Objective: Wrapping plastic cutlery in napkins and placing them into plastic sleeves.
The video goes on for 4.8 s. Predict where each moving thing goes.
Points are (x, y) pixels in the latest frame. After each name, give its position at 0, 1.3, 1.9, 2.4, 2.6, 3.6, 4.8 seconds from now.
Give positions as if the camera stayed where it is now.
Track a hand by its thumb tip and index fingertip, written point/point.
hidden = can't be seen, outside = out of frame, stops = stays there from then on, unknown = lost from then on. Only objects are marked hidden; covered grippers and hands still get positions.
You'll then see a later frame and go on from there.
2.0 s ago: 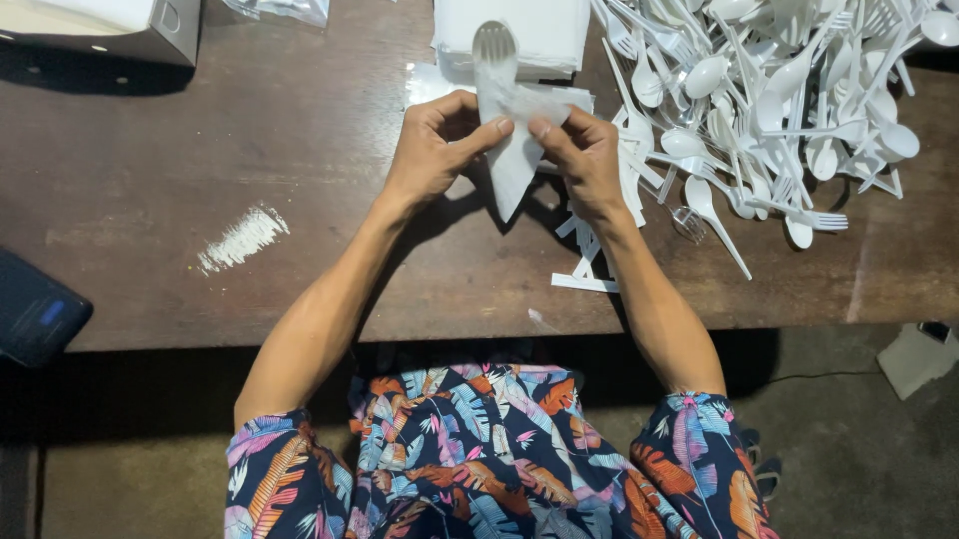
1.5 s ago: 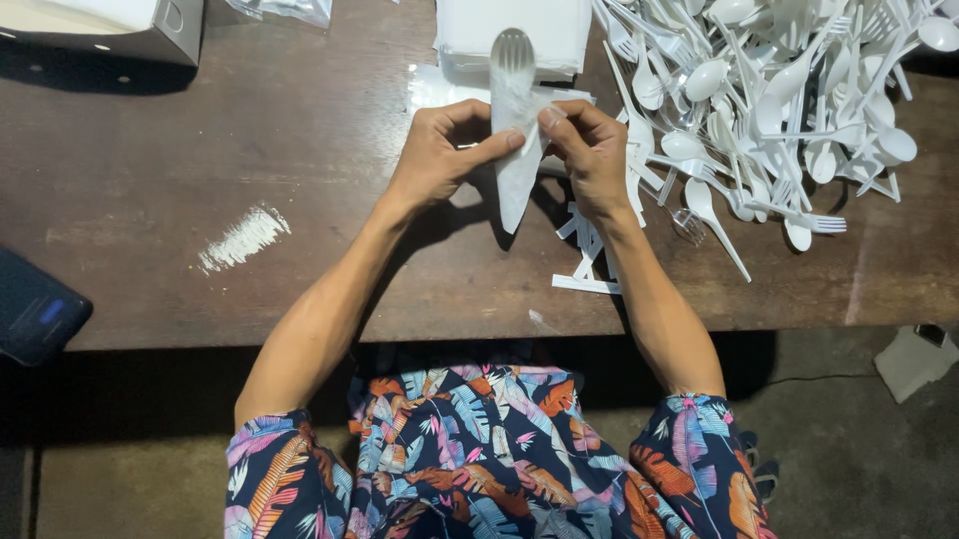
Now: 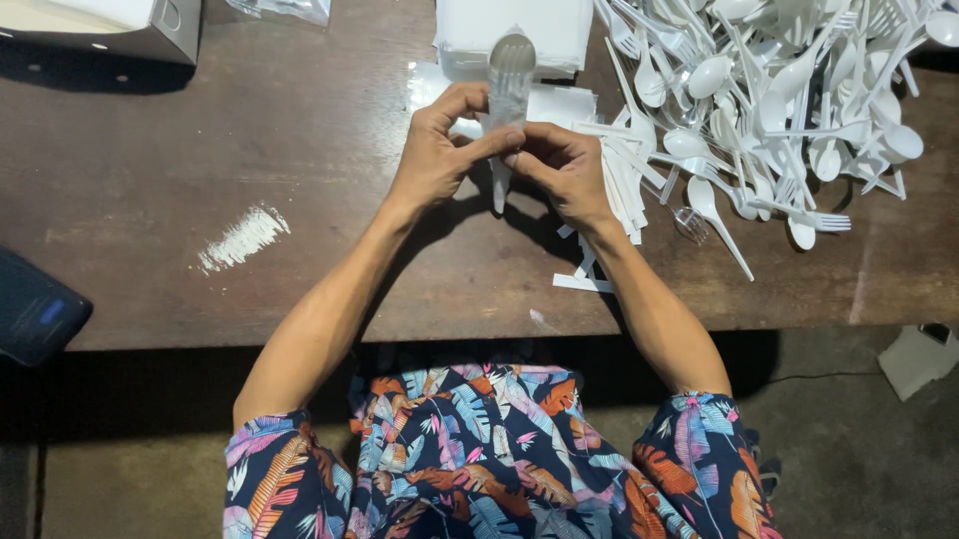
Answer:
white plastic fork and spoon in a napkin: (506, 117) (539, 133) (567, 114) (552, 123) (548, 128) (538, 133) (597, 101)
left hand: (519, 134)/(507, 115) (536, 156)/(542, 144) (539, 179)/(542, 166) (535, 154)/(538, 147) (530, 143)/(529, 133) (529, 144)/(529, 129) (536, 168)/(539, 178)
right hand: (509, 157)/(508, 133) (539, 111)/(535, 123) (575, 96)/(570, 77) (555, 112)/(548, 88) (548, 115)/(542, 93) (540, 119)/(531, 108) (606, 77)/(603, 78)

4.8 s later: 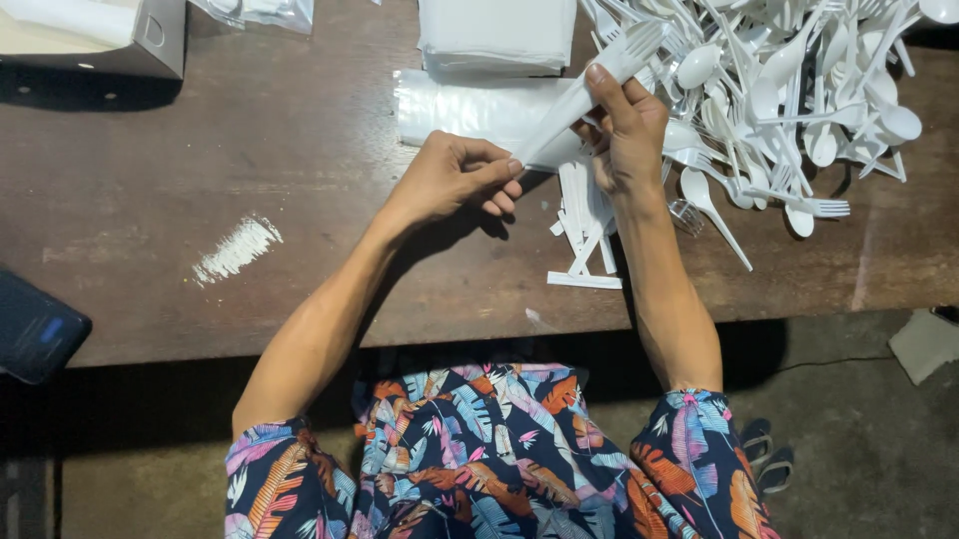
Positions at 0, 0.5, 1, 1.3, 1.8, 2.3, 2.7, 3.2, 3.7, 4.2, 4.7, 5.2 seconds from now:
white plastic fork and spoon in a napkin: (581, 96) (606, 82) (606, 80) (615, 73) (584, 102) (561, 112) (554, 112) (545, 139) (637, 63) (625, 69) (556, 98) (525, 113)
clear plastic sleeve: (487, 112) (487, 112) (500, 116) (497, 112) (488, 89) (481, 95) (493, 109) (476, 179) (453, 175) (456, 181) (465, 171) (469, 158)
left hand: (521, 166)/(526, 176) (506, 149)/(503, 116) (497, 140)/(497, 130) (490, 116)/(477, 120) (466, 88)/(461, 98) (451, 91)/(452, 112) (500, 145)/(473, 135) (509, 145)/(497, 121) (487, 114)/(488, 114) (492, 122)/(492, 116) (504, 134)/(486, 113) (513, 146)/(502, 89)
right hand: (589, 70)/(588, 72) (620, 57)/(621, 58) (617, 56)/(616, 58) (629, 52)/(625, 50) (589, 82)/(578, 72) (564, 95)/(563, 83) (559, 95)/(564, 87) (541, 125)/(546, 107) (665, 47)/(661, 35) (643, 55)/(651, 40) (580, 81)/(590, 62) (545, 103)/(553, 90)

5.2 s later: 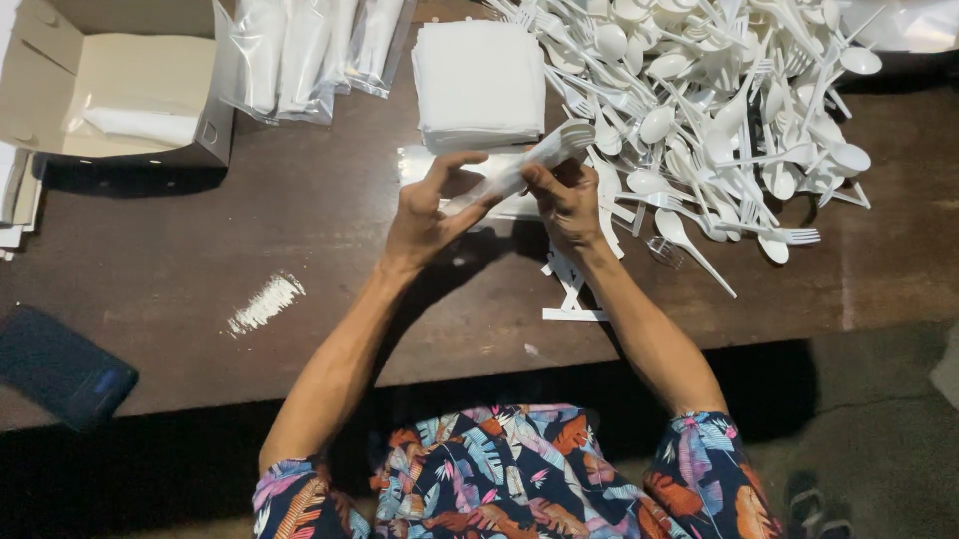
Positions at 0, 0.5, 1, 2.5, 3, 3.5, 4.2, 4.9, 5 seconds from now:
white plastic fork and spoon in a napkin: (509, 175) (498, 180) (477, 190) (460, 203) (460, 213) (463, 214) (475, 212) (481, 223) (484, 226)
clear plastic sleeve: (462, 213) (468, 201) (466, 197) (462, 203) (464, 212) (467, 211) (479, 208) (485, 220) (488, 223)
left hand: (497, 200)/(484, 156) (486, 197)/(477, 152) (486, 196)/(482, 160) (486, 186)/(479, 166) (480, 207)/(477, 191) (486, 221)/(481, 194) (483, 200)/(481, 188) (489, 203)/(487, 192) (492, 205)/(490, 195)
right hand: (526, 166)/(532, 155) (552, 146)/(557, 129) (520, 172)/(524, 155) (503, 183)/(496, 179) (505, 179)/(509, 169) (510, 172)/(511, 174) (528, 165)/(537, 134) (594, 195)/(583, 184) (591, 188)/(585, 176)

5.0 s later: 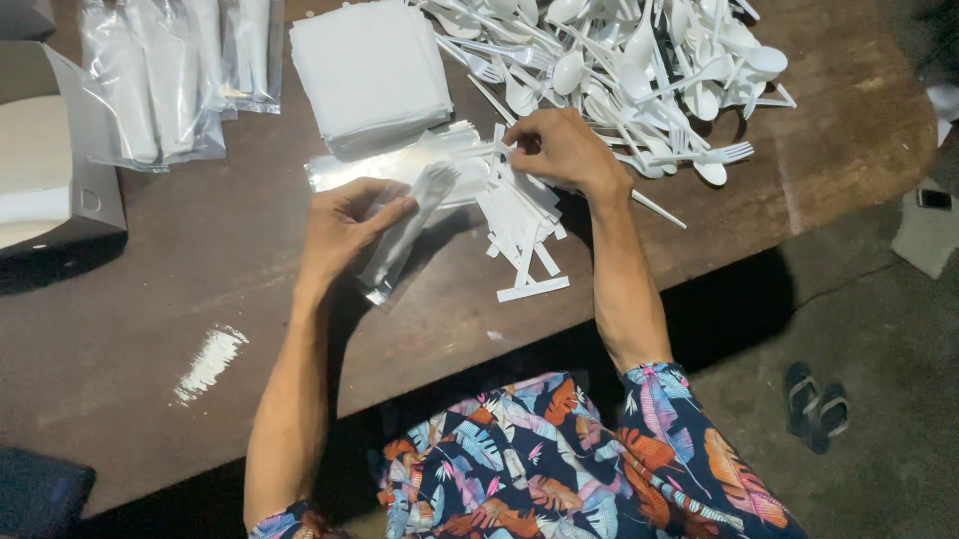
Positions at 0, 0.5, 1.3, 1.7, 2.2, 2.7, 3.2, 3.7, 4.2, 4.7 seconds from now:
white plastic fork and spoon in a napkin: (409, 226) (410, 229) (418, 233) (416, 234) (418, 234) (429, 250) (432, 216) (459, 183) (395, 140) (366, 118)
clear plastic sleeve: (412, 222) (413, 225) (420, 230) (417, 231) (419, 232) (430, 246) (432, 213) (456, 182) (385, 136) (363, 118)
white paper-wrapped toothpick: (491, 150) (470, 117) (424, 177) (410, 187) (408, 197) hidden hidden hidden hidden hidden
left hand: (410, 203)/(407, 192) (412, 206)/(410, 192) (422, 208)/(416, 192) (419, 204)/(413, 191) (422, 205)/(415, 191) (440, 226)/(435, 207) (430, 199)/(419, 193) (445, 214)/(441, 215) (396, 175)/(386, 179) (373, 166)/(364, 164)
right hand: (514, 157)/(505, 146) (497, 100)/(507, 78) (444, 151)/(449, 141) (469, 127)/(421, 159) (483, 128)/(416, 181) (471, 196)/(409, 183) (447, 171)/(446, 108) (473, 127)/(478, 115) (426, 203)/(421, 176) (397, 190)/(401, 188)

